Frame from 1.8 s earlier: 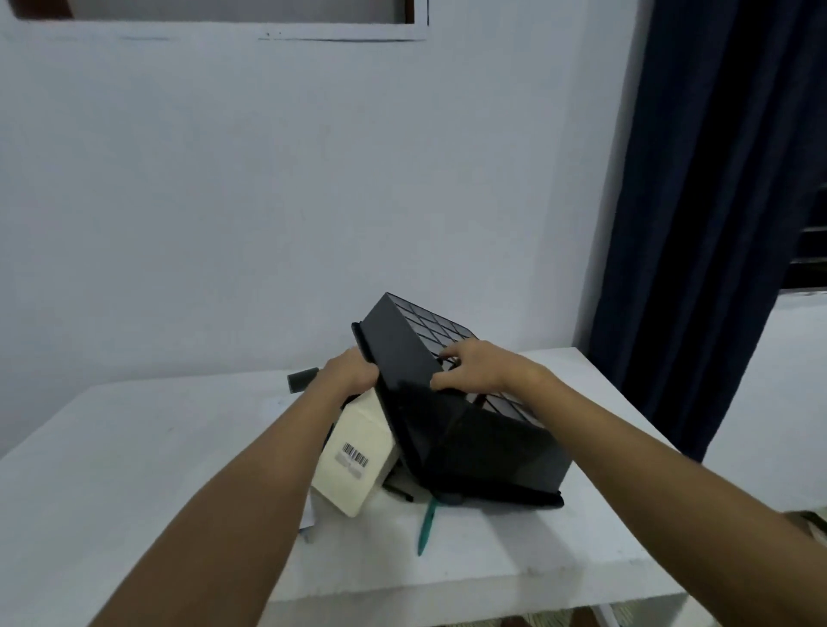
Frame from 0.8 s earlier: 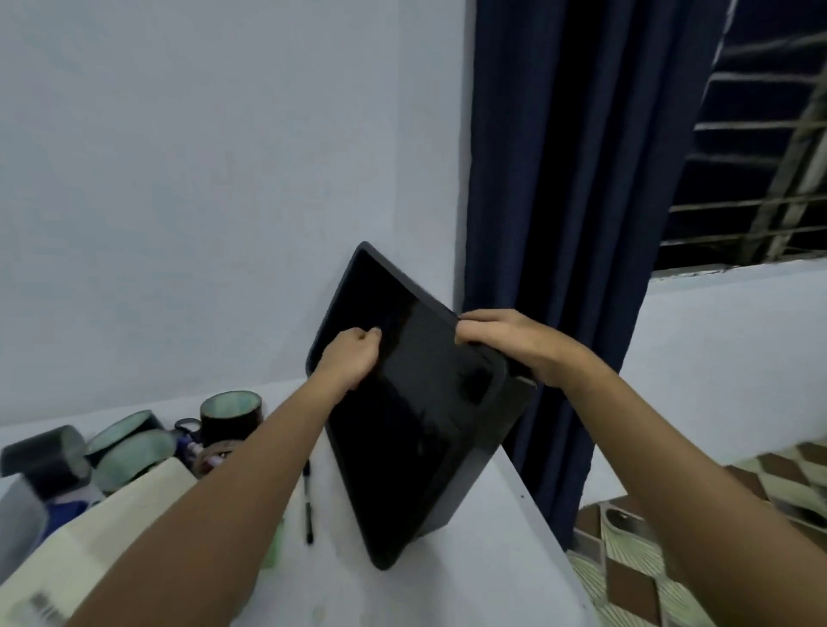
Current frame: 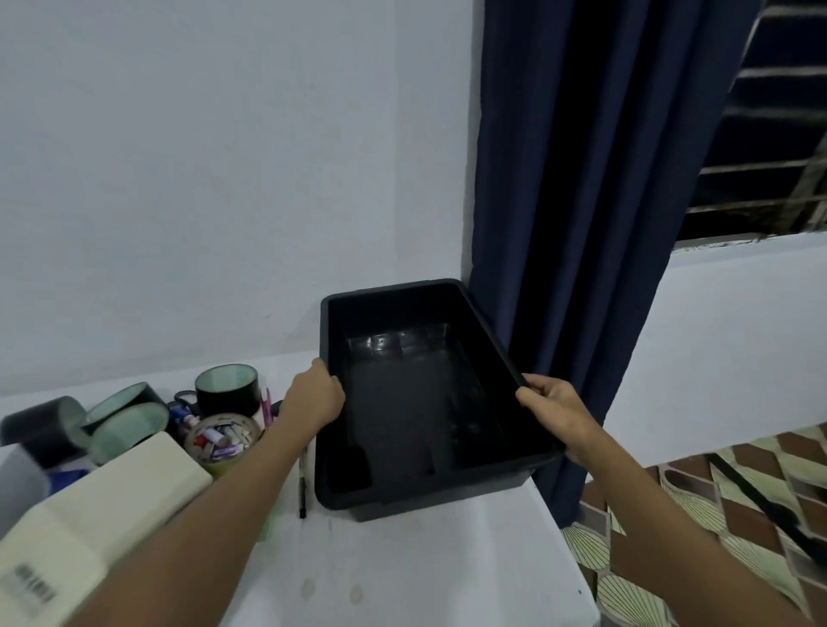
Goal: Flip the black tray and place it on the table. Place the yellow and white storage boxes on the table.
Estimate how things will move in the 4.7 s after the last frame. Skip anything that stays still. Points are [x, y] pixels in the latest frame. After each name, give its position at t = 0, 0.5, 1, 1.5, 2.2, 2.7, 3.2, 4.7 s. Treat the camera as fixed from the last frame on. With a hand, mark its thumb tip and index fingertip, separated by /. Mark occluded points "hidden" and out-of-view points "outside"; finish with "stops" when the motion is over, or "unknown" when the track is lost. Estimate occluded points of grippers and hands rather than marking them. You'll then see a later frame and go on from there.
yellow storage box: [97, 524] [97, 524] [97, 524] [128, 515] [96, 263] [282, 287] [297, 290] [274, 338]
black tape roll: [227, 390] [227, 390] [227, 390] [227, 390] [227, 390] [227, 390] [259, 417] [208, 428]
left hand: [328, 375]/[321, 379] [323, 383]/[314, 377] [296, 356]/[279, 355] [87, 589]/[81, 477] outside [217, 309]/[227, 317] [276, 400]/[287, 376] [258, 386]/[253, 390]
right hand: [516, 398]/[498, 389] [508, 379]/[500, 382] [422, 370]/[422, 348] [173, 457]/[202, 471] [183, 249]/[180, 254] [289, 287]/[275, 288] [311, 282]/[311, 276] [297, 329]/[297, 323]

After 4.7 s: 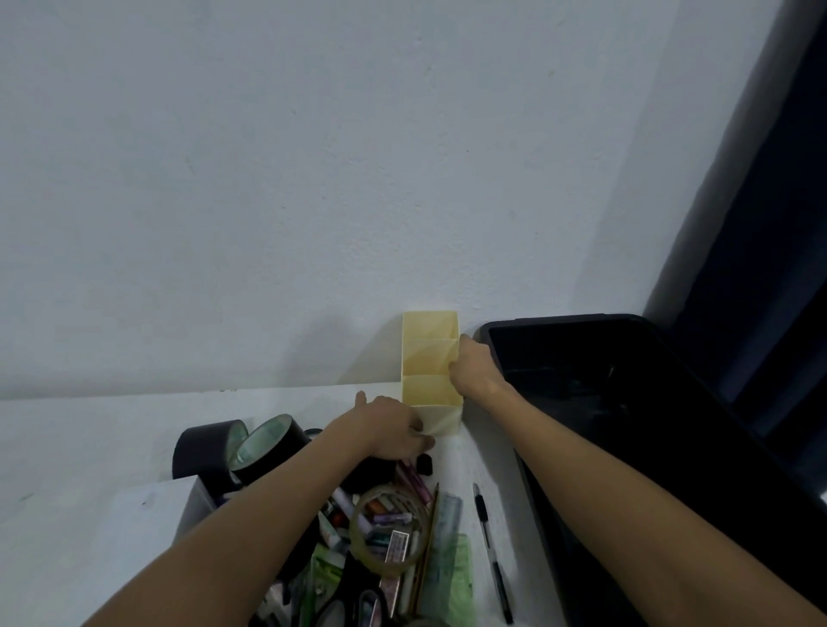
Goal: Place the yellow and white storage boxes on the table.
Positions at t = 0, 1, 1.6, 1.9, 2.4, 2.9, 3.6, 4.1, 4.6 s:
white storage box: [149, 530] [149, 530] outside [17, 454] [250, 330] [308, 321] [333, 347] stops
black tape roll: [368, 472] [366, 448] stops
left hand: [434, 436]/[416, 432] [198, 444]/[187, 417] [85, 571]/outside outside [165, 323]/[179, 310] [268, 313]/[285, 292] [301, 341]/[313, 319] [310, 339]/[309, 318] [208, 395]/[197, 377]
right hand: [461, 363]/[456, 354] [241, 449]/[227, 441] [139, 507]/[135, 477] [107, 409]/[118, 418] [286, 292]/[273, 322] [327, 315]/[331, 290] [350, 351]/[360, 326] [352, 346]/[362, 334] [257, 421]/[258, 410]

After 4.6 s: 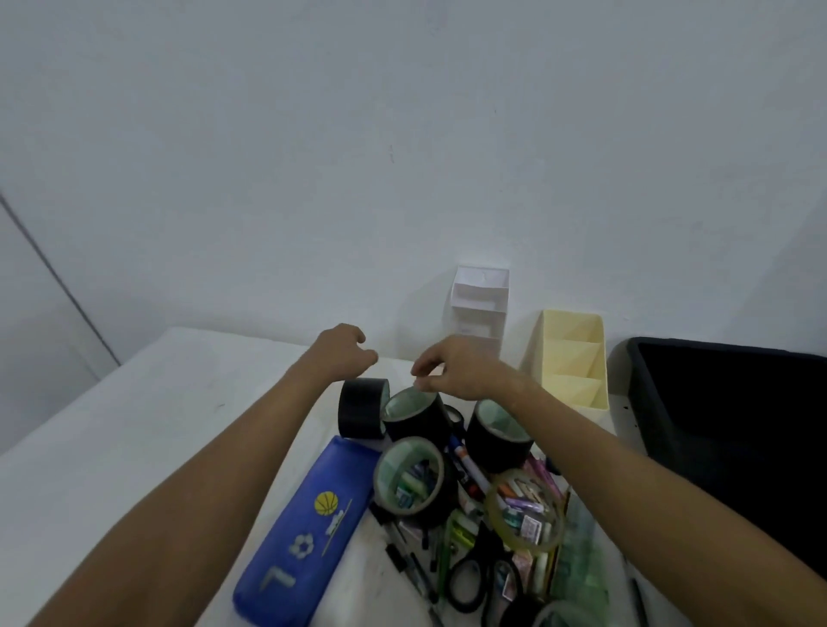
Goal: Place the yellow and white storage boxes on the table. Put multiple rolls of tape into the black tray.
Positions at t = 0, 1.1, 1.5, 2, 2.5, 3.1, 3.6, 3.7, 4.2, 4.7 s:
black tape roll: [363, 407] [572, 328] [773, 354] [727, 387] [714, 398] [710, 398] [708, 399] [709, 399] [720, 399] [720, 399]
black tape roll: [416, 416] [646, 380] outside outside [806, 412] [804, 412] [799, 411] [799, 411] [814, 417] [814, 417]
left hand: [374, 352]/[362, 336] [584, 320]/[576, 323] [780, 355]/[773, 359] [744, 405]/[737, 393] [727, 424]/[726, 410] [748, 420]/[713, 404] [738, 422]/[708, 410] [738, 423]/[709, 414] [633, 375]/[623, 349] [455, 491]/[431, 505]
right hand: [416, 382]/[414, 374] [660, 376]/[639, 359] outside outside outside/[821, 431] outside/[806, 418] [826, 443]/[803, 428] outside/[803, 429] [693, 404]/[676, 380] [510, 450]/[502, 417]

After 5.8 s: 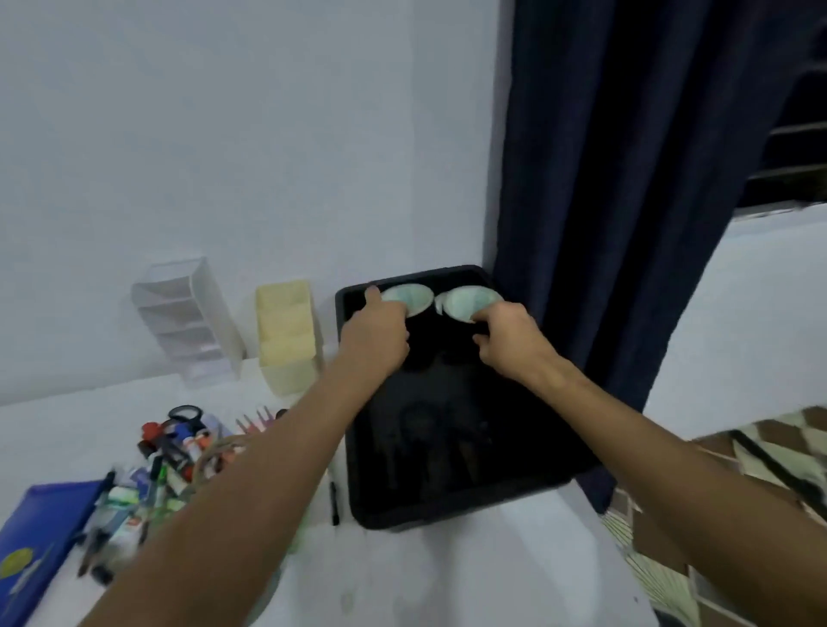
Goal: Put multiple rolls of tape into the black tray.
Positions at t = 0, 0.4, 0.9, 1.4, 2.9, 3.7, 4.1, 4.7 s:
black tape roll: [408, 310] [429, 346] stops
black tape roll: [472, 314] [478, 342] stops
wide clear tape roll: hidden [213, 557] [213, 557] [213, 557] [240, 565] [447, 353] [492, 375] [497, 382]
thin yellowish tape roll: [222, 462] [222, 462] [222, 462] [222, 462] [238, 469] [510, 417] [520, 442] [521, 451]
left hand: [400, 329]/[396, 317] [421, 366]/[421, 361] [421, 375]/[422, 361] [436, 372]/[405, 326] [193, 564]/[217, 549] [420, 354]/[423, 370] [470, 372]/[470, 385] [480, 378]/[478, 383]
right hand: [479, 335]/[473, 318] [492, 367]/[483, 361] [484, 364]/[479, 355] [488, 364]/[473, 345] [267, 449]/[277, 451] [520, 389]/[516, 387] [560, 413]/[549, 413] [547, 431]/[541, 432]

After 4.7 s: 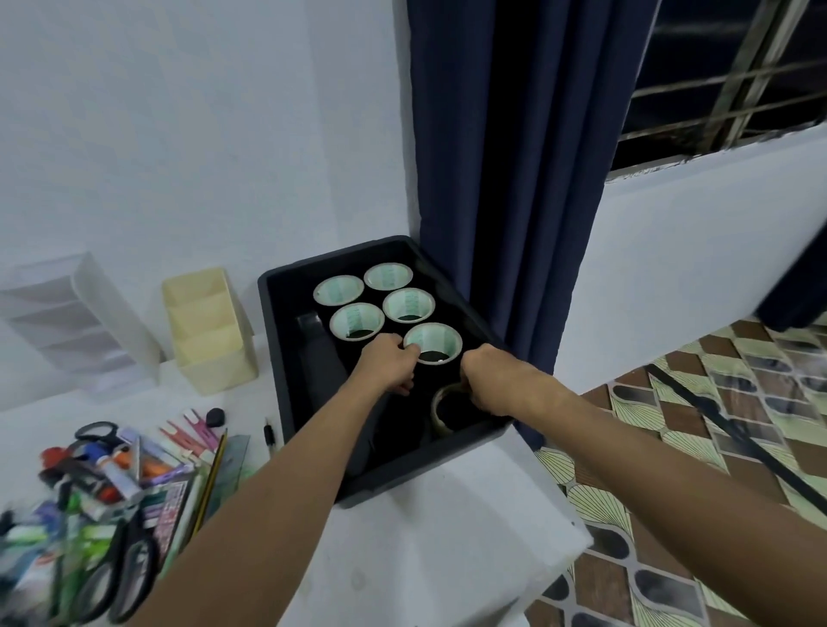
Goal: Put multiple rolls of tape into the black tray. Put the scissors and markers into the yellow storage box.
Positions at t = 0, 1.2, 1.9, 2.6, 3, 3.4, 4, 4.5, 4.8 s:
wide clear tape roll: [433, 349] hidden [416, 344] stops
large black scissors: [119, 566] [119, 566] [119, 566] [117, 558] [105, 564] outside [63, 227] [131, 256] [152, 266]
small black scissors: [98, 434] [98, 434] [98, 434] [87, 434] [76, 435] [73, 404] [170, 229] [187, 256] [190, 269]
left hand: [415, 347]/[414, 353] [355, 329]/[362, 337] outside [136, 573]/[87, 590] [117, 579]/[73, 586] outside [56, 205]/[55, 187] [128, 248]/[136, 238] [153, 263]/[156, 253]
right hand: [481, 387]/[475, 389] [393, 360]/[392, 377] [107, 425]/[111, 426] [94, 442]/[107, 430] [82, 441]/[88, 429] [71, 400]/[67, 399] [177, 223]/[170, 217] [197, 255]/[197, 255] [196, 268]/[197, 269]

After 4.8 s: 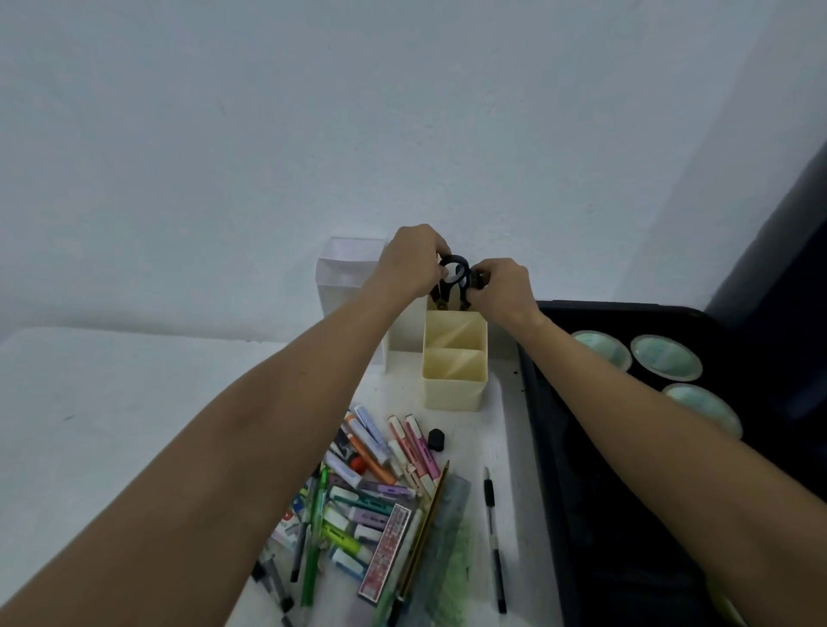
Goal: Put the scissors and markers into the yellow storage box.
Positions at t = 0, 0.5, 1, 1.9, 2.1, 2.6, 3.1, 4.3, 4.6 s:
large black scissors: [448, 278] [433, 287] stops
small black scissors: [468, 284] [448, 291] stops
black marker with red cap: [349, 452] [349, 452] [349, 452] [339, 389] [348, 333] [444, 292] [435, 330] [429, 340] [429, 340]
white marker with blue cap: [366, 437] [366, 437] [366, 437] [358, 408] [381, 400] [483, 299] [449, 329] [441, 340] [441, 340]
left hand: [445, 272]/[447, 260] [414, 279]/[430, 241] [337, 388]/[343, 377] [337, 389]/[346, 388] [350, 336]/[356, 327] [447, 267]/[450, 251] [435, 326]/[444, 312] [341, 454]/[357, 441] [340, 473]/[353, 461]
right hand: [474, 286]/[471, 285] [466, 317]/[465, 307] [373, 427]/[376, 423] [377, 408]/[390, 411] [393, 359]/[397, 357] [510, 267]/[505, 262] [464, 323]/[456, 313] [370, 453]/[364, 447] [353, 464]/[352, 456]

